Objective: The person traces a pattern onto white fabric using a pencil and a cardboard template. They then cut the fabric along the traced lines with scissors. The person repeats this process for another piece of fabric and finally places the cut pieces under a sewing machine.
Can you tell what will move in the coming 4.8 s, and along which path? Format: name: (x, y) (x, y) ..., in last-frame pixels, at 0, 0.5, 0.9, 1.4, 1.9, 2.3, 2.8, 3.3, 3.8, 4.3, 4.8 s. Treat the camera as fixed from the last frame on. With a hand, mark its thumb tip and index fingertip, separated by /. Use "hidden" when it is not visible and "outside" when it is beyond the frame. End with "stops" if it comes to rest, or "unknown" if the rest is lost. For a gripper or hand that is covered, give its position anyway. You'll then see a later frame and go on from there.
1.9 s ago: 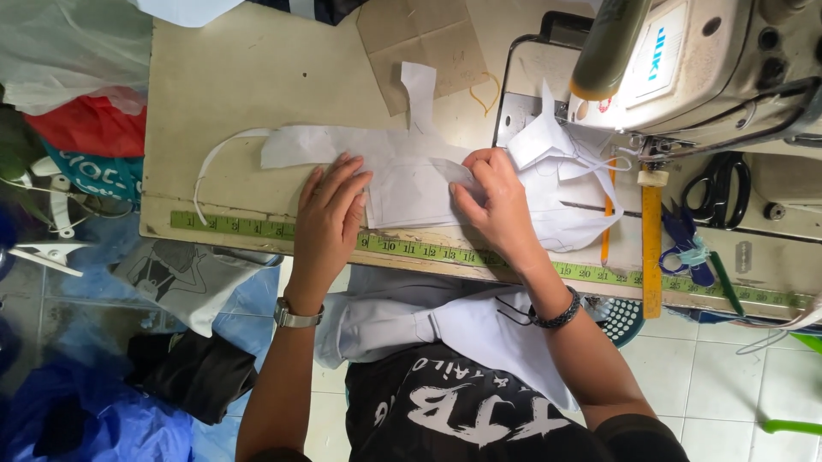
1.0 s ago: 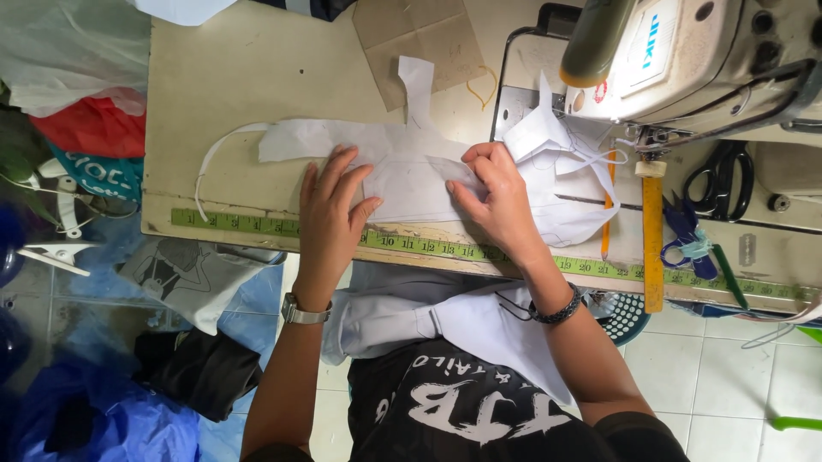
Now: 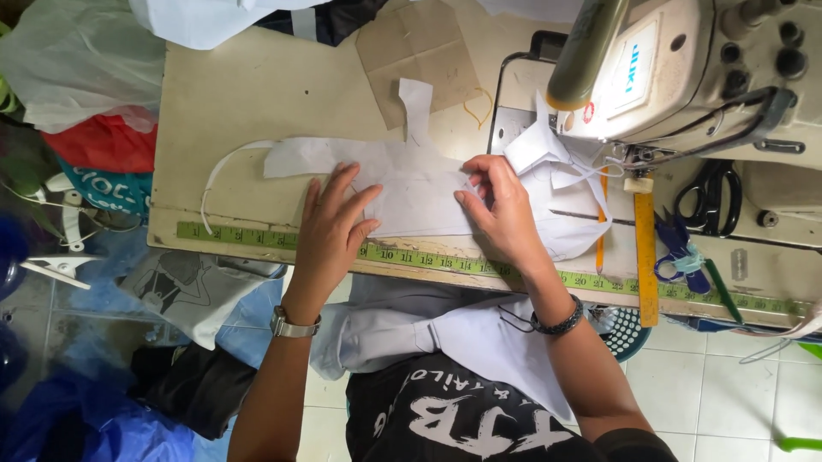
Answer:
white fabric piece with traced outline: (414, 200) (415, 199) (413, 201) (434, 201) (460, 203) (448, 202) (452, 205) (449, 211) (436, 207) (429, 197) (428, 194)
large black scissors: (712, 189) (712, 189) (712, 189) (712, 189) (712, 189) (712, 189) (714, 186) (710, 296) (522, 363) (493, 326) (492, 320)
left hand: (379, 219)/(379, 188) (379, 219)/(385, 192) (377, 220)/(384, 200) (436, 205)/(427, 199) (459, 227)/(475, 197) (452, 229)/(473, 196) (453, 230)/(476, 198) (451, 232)/(472, 199) (447, 229)/(465, 195) (447, 222)/(463, 188) (448, 219)/(464, 183)
right hand: (459, 193)/(468, 170) (460, 192)/(469, 169) (456, 200)/(455, 197) (456, 205)/(441, 198) (569, 277)/(561, 260) (686, 280)/(687, 269) (712, 211)/(748, 191) (733, 346)/(706, 358) (516, 406)/(525, 428) (475, 354)/(486, 374) (472, 353)/(485, 370)

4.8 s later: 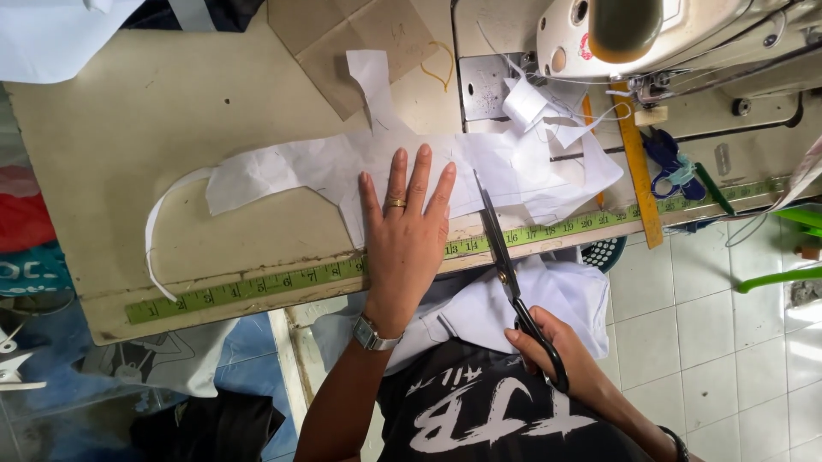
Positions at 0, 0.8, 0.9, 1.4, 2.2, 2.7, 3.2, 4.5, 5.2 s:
white fabric piece with traced outline: (416, 186) (408, 184) (408, 184) (402, 188) (399, 191) (398, 192) (391, 201) (382, 203) (375, 211)
large black scissors: (514, 293) (522, 274) (522, 269) (523, 263) (524, 257) (543, 231) (537, 210) (492, 194) (491, 204)
left hand: (445, 207)/(455, 163) (440, 204)/(455, 166) (440, 208)/(454, 167) (436, 213)/(452, 175) (433, 219)/(447, 177) (423, 227)/(434, 188) (421, 228)/(436, 194) (405, 225)/(424, 196) (374, 236)/(413, 221)
right hand: (507, 334)/(524, 347) (523, 320)/(535, 329) (527, 316)/(540, 322) (534, 310)/(548, 312) (536, 304)/(549, 306) (568, 273)/(584, 269) (565, 248)/(593, 239) (523, 229)/(553, 214) (518, 242)/(544, 232)

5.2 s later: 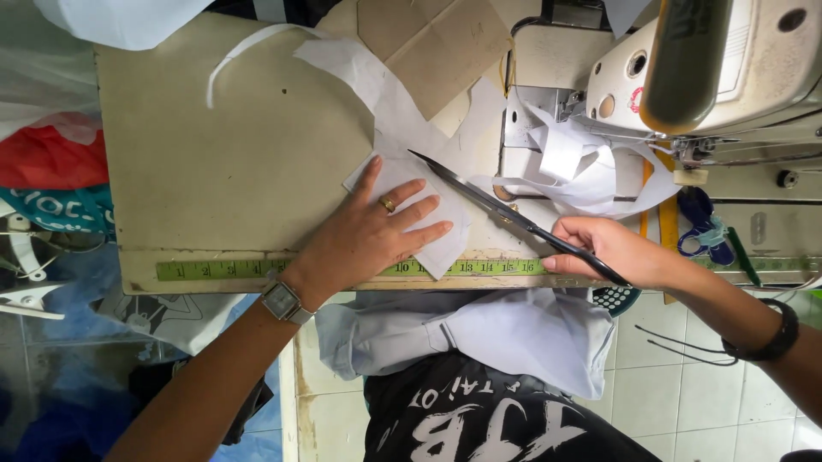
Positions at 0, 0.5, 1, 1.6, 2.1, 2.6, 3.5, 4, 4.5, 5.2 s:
white fabric piece with traced outline: (414, 209) (410, 214) (407, 215) (406, 214) (400, 213) (408, 208) (395, 217) (401, 208) (421, 185) (419, 176)
white fabric offcuts: (572, 167) (572, 167) (572, 167) (572, 167) (572, 167) (572, 167) (586, 183) (670, 360) (606, 282) (668, 314)
large black scissors: (524, 223) (522, 199) (526, 193) (514, 190) (559, 282) (766, 198) (733, 137) stops
left hand: (407, 233)/(447, 225) (399, 232)/(437, 231) (394, 233)/(437, 231) (395, 232)/(435, 232) (397, 233)/(437, 228) (436, 246)/(455, 213) (432, 247)/(438, 215) (430, 243)/(449, 217) (460, 225)/(468, 193) (604, 183)/(594, 185)
right hand: (544, 265)/(572, 260) (553, 238)/(586, 224) (567, 229)/(596, 216) (544, 223)/(567, 212) (585, 326)/(617, 322) (739, 231)/(770, 239) (576, 230)/(577, 216) (684, 375)/(694, 387) (639, 289)/(647, 284) (688, 282)/(671, 236)

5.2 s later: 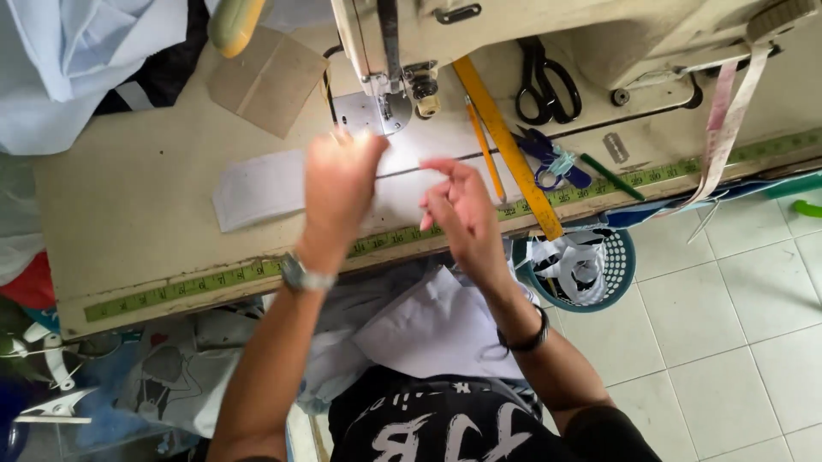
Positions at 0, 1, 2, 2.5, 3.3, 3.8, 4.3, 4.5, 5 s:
blue thread snips: (554, 162) (554, 162) (554, 162) (503, 214) (479, 206) (456, 222) (449, 133) (422, 157) hidden
white sewing thread: hidden (486, 275) hidden hidden (431, 202) (419, 207) (346, 92) (377, 108) (382, 118)
left hand: (386, 145)/(375, 148) (465, 279)/(462, 281) (445, 263)/(447, 263) (439, 207)/(446, 209) (422, 202)/(429, 206) (412, 207)/(419, 211) (296, 91)/(293, 86) (365, 113)/(365, 108) (369, 112)/(374, 114)
right hand: (432, 192)/(427, 164) (514, 271)/(507, 274) (566, 160)/(573, 152) (487, 222)/(484, 202) (434, 198)/(432, 186) (416, 200)/(413, 200) (427, 131)/(443, 96) (398, 94)/(404, 77) (390, 127)/(400, 106)

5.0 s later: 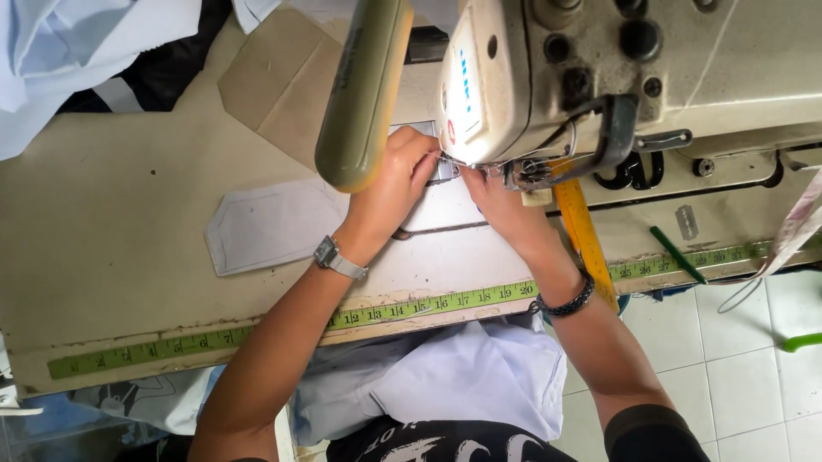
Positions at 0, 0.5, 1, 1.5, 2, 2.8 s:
white sewing thread: (450, 160) (459, 166) stops
left hand: (437, 153)/(441, 154) (437, 150)/(443, 151) (436, 153)/(442, 147) (433, 138)/(435, 132) (428, 134)/(438, 127) (440, 142)/(438, 147)
right hand: (458, 173)/(473, 148) (469, 164)/(487, 148) (439, 150)/(455, 150) (441, 143)/(450, 128) (442, 143)/(451, 119) (439, 142)/(451, 115)

